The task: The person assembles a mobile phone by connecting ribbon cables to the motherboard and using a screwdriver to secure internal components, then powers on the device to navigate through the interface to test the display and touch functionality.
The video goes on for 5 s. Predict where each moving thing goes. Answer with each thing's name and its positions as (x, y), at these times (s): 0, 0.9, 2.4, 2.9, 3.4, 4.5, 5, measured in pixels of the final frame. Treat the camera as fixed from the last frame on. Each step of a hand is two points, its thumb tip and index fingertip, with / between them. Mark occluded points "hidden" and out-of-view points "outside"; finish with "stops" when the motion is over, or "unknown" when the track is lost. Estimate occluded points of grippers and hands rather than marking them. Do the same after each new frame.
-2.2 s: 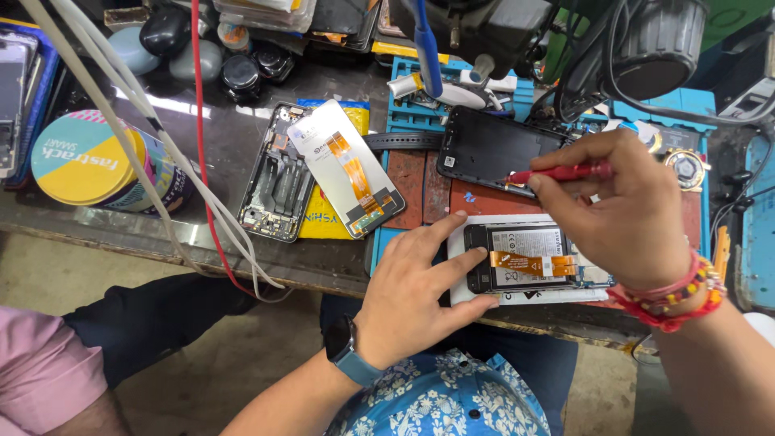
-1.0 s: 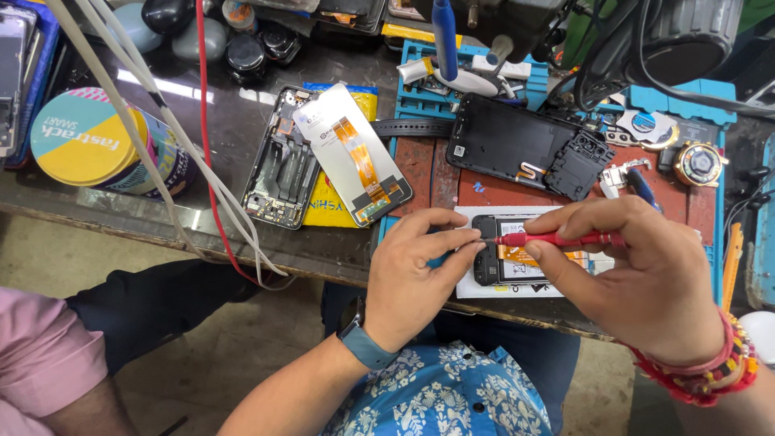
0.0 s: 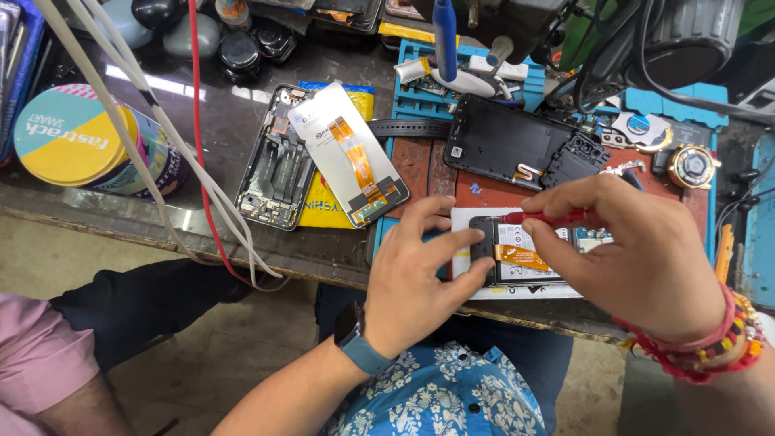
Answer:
red precision screwdriver: (557, 217) (509, 201) (572, 165) (572, 167) (553, 222) (527, 238) (529, 280)
black smartphone with new display: (534, 251) (518, 253) (544, 251) (547, 253) (531, 251) (527, 249) (543, 240)
left hand: (486, 268)/(476, 236) (488, 280)/(477, 241) (489, 276)/(480, 241) (474, 257)/(475, 232) (473, 239)/(471, 215) (469, 243)/(466, 212) (486, 257)/(473, 203)
right hand: (531, 228)/(554, 210) (489, 217)/(491, 189) (543, 174)/(556, 155) (542, 173)/(562, 163) (528, 236)/(555, 220) (536, 255)/(555, 241) (546, 309)/(554, 298)

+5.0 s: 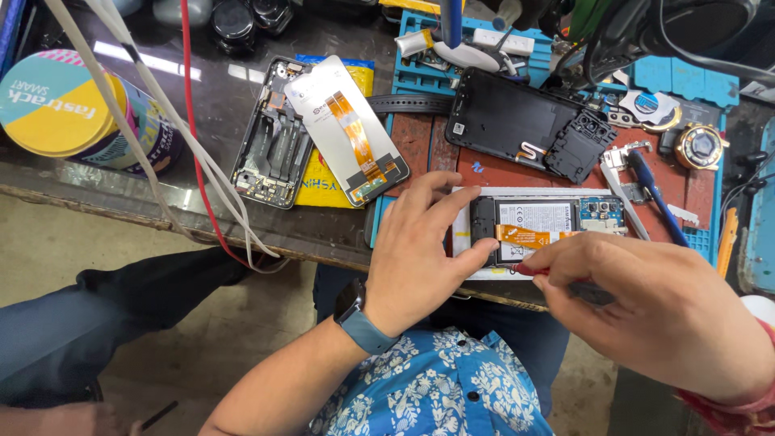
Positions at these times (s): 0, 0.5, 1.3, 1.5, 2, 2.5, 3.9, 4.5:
red precision screwdriver: (533, 269) (527, 269) (521, 266) (520, 265) (529, 267) (513, 268) (647, 296) (659, 311)
black smartphone with new display: (547, 228) (547, 225) (544, 215) (545, 210) (544, 222) (548, 226) (563, 256) (586, 254)
white printed paper sleeve: (499, 271) (499, 271) (499, 271) (499, 271) (499, 271) (499, 271) (541, 212) (571, 215)
left hand: (488, 246)/(476, 190) (488, 247)/(477, 194) (486, 243)/(475, 195) (487, 248)/(475, 197) (487, 247)/(474, 199) (486, 249)/(477, 203) (508, 284)/(546, 229) (548, 299)/(547, 238)
right hand: (550, 298)/(558, 287) (541, 300)/(551, 284) (527, 306)/(525, 272) (519, 294)/(525, 262) (528, 289)/(522, 250) (527, 299)/(521, 268) (633, 304)/(638, 268) (642, 314)/(651, 276)

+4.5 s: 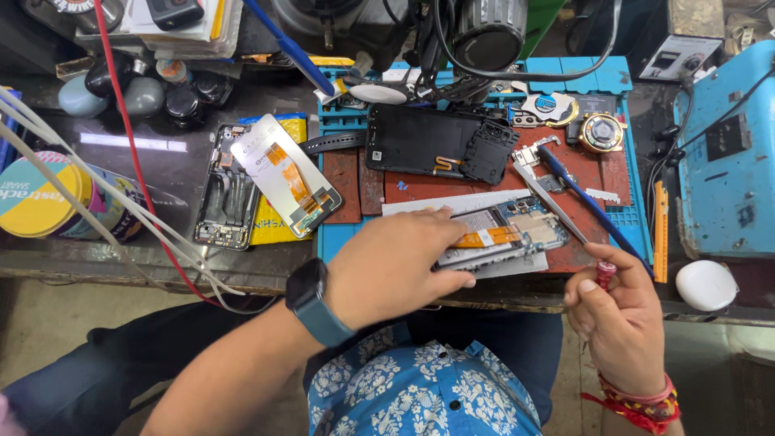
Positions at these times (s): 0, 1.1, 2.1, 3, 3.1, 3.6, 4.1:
red precision screwdriver: (603, 277) (548, 317) (527, 313) (527, 317) stops
black smartphone with new display: (494, 236) (498, 264) (445, 315) (446, 322) stops
white printed paper sleeve: (460, 205) (452, 222) stops
left hand: (467, 283)/(462, 229) (463, 290)/(472, 271) (436, 256)/(452, 248) (441, 271)/(457, 260) stops
right hand: (589, 284)/(590, 246) (502, 313)/(500, 287) (489, 321)/(475, 321) (483, 338)/(477, 337) (483, 338)/(478, 340) stops

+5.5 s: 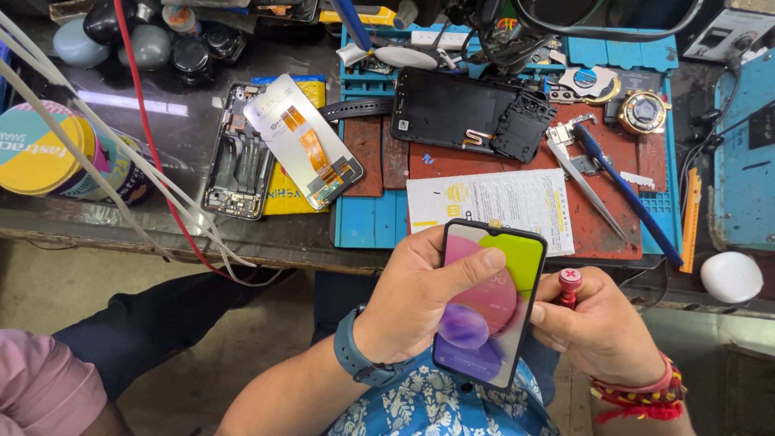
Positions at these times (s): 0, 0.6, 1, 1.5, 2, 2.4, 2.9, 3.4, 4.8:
red precision screwdriver: (568, 293) (559, 290) (548, 286) (529, 378) (559, 381) (527, 385) (606, 291) (632, 268) (582, 211)
black smartphone with new display: (488, 303) (480, 295) (471, 285) (467, 279) (467, 273) (477, 277) (482, 279) (485, 282) (477, 282)
left hand: (490, 261)/(500, 247) (481, 249)/(492, 242) (409, 234)/(509, 237) (414, 220)/(507, 220) (411, 214)/(502, 213) (421, 221)/(518, 220) (429, 221)/(522, 225) (429, 226)/(523, 231) (421, 226)/(519, 225)
right hand: (534, 309)/(536, 315) (526, 303)/(515, 292) (516, 292)/(506, 285) (492, 375)/(505, 362) (514, 384)/(522, 347) (500, 398)/(504, 362) (539, 289)/(562, 253) (554, 255)/(623, 205) (579, 217)/(590, 202)

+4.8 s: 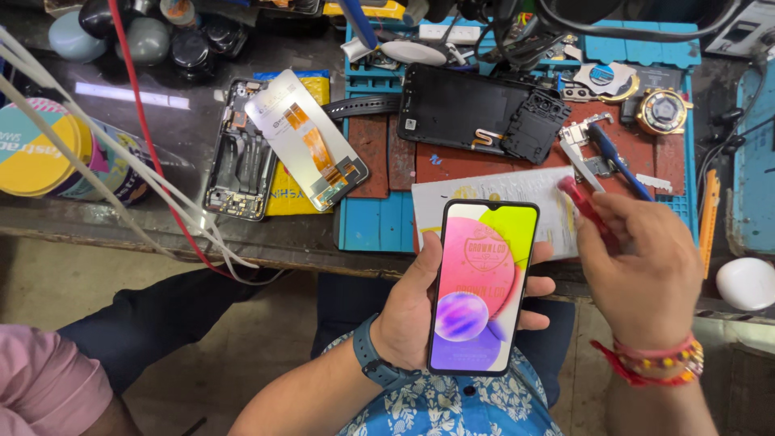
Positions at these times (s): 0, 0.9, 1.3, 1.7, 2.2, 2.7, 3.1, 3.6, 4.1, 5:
black smartphone with new display: (482, 288) (494, 300) (492, 302) (496, 297) (498, 293) (494, 287) (493, 288) (491, 286) (482, 278) (483, 280)
left hand: (424, 230)/(525, 228) (441, 247)/(535, 253) (437, 249)/(539, 250) (440, 246)/(538, 253) (440, 237)/(542, 252) (431, 234)/(537, 245) (431, 238)/(537, 250) (430, 234)/(534, 246) (419, 227)/(524, 235) (420, 228)/(524, 230)
right hand: (587, 219)/(598, 203) (522, 311)/(545, 226) (582, 338)/(551, 290) (608, 317)/(588, 304) (495, 323)/(493, 299) (555, 386)/(555, 340) (483, 390)/(504, 304) (491, 393)/(508, 316) (501, 401)/(513, 332) (494, 405)/(500, 337)

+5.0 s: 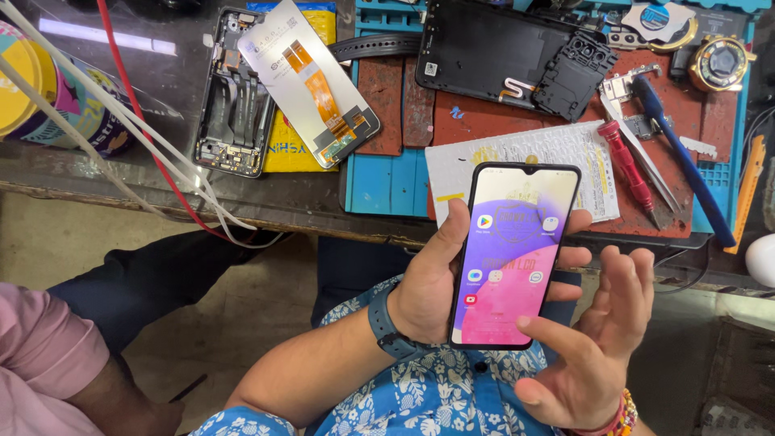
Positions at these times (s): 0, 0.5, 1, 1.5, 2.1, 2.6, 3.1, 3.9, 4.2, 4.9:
black smartphone with new display: (513, 256) (516, 257) (516, 253) (515, 251) (513, 250) (513, 256) (521, 258) (511, 255) (506, 250) (499, 242)
left hand: (447, 194)/(562, 202) (448, 195)/(558, 206) (447, 192)/(560, 206) (449, 191)/(559, 205) (446, 191)/(556, 200) (448, 195)/(559, 207) (459, 198)/(568, 210) (446, 195)/(555, 191) (445, 187)/(541, 176) (440, 182)/(530, 170)
right hand: (518, 388)/(524, 317) (545, 384)/(558, 279) (535, 388)/(537, 300) (536, 396)/(534, 303) (510, 413)/(502, 324) (522, 392)/(525, 297) (523, 355)/(547, 252) (558, 309)/(577, 305) (537, 347)/(556, 263) (573, 320)/(607, 315)

